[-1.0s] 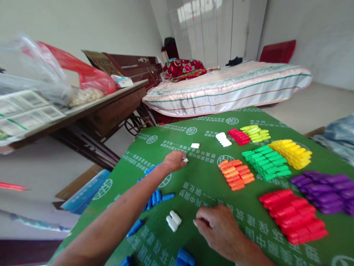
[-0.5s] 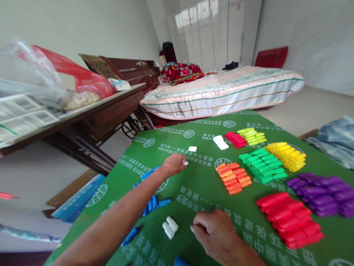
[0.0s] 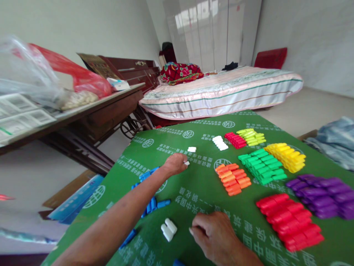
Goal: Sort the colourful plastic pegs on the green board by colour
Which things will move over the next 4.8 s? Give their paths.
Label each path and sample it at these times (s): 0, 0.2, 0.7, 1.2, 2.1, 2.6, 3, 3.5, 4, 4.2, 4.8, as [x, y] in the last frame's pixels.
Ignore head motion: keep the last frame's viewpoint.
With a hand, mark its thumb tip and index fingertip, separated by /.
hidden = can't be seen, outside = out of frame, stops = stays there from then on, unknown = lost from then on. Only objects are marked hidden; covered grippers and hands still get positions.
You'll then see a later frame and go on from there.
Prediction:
white peg: [187, 163] [189, 160] [195, 155] [193, 164] [210, 151] [211, 154] [211, 155] hidden hidden hidden hidden
left hand: [185, 167]/[186, 166] [188, 164]/[188, 163] [194, 159]/[197, 155] [189, 167]/[190, 166] [208, 154]/[208, 155] [212, 157]/[214, 154] [208, 159]/[207, 158] [217, 144]/[217, 143] [219, 144]/[217, 143] [219, 143]/[218, 143] [207, 142]/[207, 141]

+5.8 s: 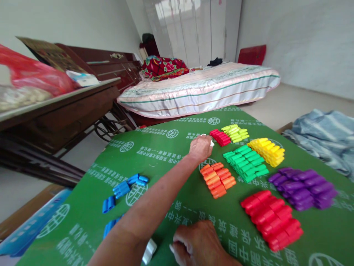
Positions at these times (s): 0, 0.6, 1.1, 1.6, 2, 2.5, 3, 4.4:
small bunch of white pegs: [149, 250] [149, 250] [149, 250] [149, 250] [149, 252] [174, 189] [205, 137] hidden
left hand: [211, 147]/[209, 143] [211, 147]/[208, 144] [189, 159]/[186, 160] [136, 259]/[155, 230] [139, 261]/[158, 232] [175, 195]/[174, 192] [205, 143]/[203, 139] [177, 154]/[174, 152]

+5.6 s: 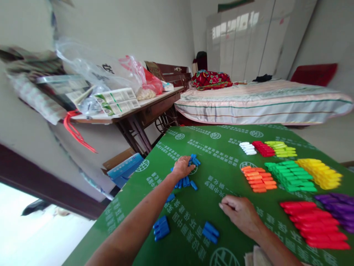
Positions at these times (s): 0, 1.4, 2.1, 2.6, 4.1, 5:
single blue peg: [170, 197] [170, 197] [170, 197] hidden [208, 200] [213, 199]
small bunch of blue pegs: [161, 228] hidden [160, 217] hidden hidden hidden
row of blue pegs: [183, 183] [208, 188] [204, 188] stops
loose cluster of blue pegs: [192, 161] [208, 167] stops
left hand: [194, 166]/[192, 158] [209, 176]/[205, 166] [166, 216]/[166, 197] unknown
right hand: [221, 204]/[225, 213] [221, 198]/[223, 205] stops

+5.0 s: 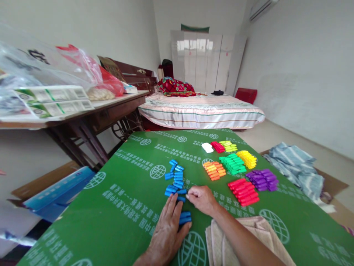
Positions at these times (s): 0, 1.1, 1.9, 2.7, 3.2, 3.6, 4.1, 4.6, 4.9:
left hand: [184, 221]/[182, 202] [163, 189]/[159, 180] [158, 163]/[151, 163] stops
right hand: [187, 196]/[189, 201] [188, 197]/[190, 203] [188, 199]/[192, 205] [189, 202]/[192, 208] [180, 178]/[178, 175] [176, 179]/[177, 179] [179, 179]/[179, 179] [184, 172]/[183, 171] [182, 171]/[182, 170]

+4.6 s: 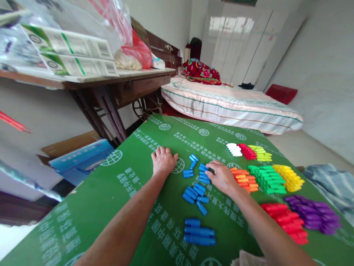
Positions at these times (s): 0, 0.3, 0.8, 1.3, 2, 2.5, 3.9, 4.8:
few blue pegs: [202, 168] [203, 167] [205, 166] [208, 165] [212, 163] [212, 163] [214, 158] [211, 156]
right hand: [206, 171]/[204, 169] [203, 169]/[202, 167] [204, 168]/[204, 168] [210, 170]/[207, 168] [217, 166]/[211, 166] [218, 164]/[209, 164] [217, 162]/[214, 161] [218, 160]/[212, 158]

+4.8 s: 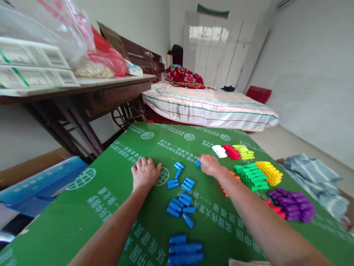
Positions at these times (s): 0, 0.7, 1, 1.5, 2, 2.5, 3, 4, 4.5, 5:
few blue pegs: [198, 163] [199, 164] [199, 164] [199, 163] [199, 164] [199, 164] [199, 164] [199, 165] [196, 175] [195, 184]
left hand: [160, 164]/[152, 162] [160, 164]/[152, 162] [161, 164]/[152, 162] [161, 164]/[152, 162] [161, 164]/[152, 162] [161, 164]/[152, 162] [161, 164]/[153, 162] [161, 164]/[153, 162] [161, 166]/[154, 163] [175, 188]/[175, 180]
right hand: [205, 165]/[199, 165] [205, 166]/[200, 165] [204, 166]/[200, 166] [205, 166]/[200, 166] [206, 166]/[200, 166] [206, 166]/[200, 166] [205, 166]/[200, 166] [207, 168]/[200, 167] [199, 179]/[198, 177] [195, 189]/[194, 182]

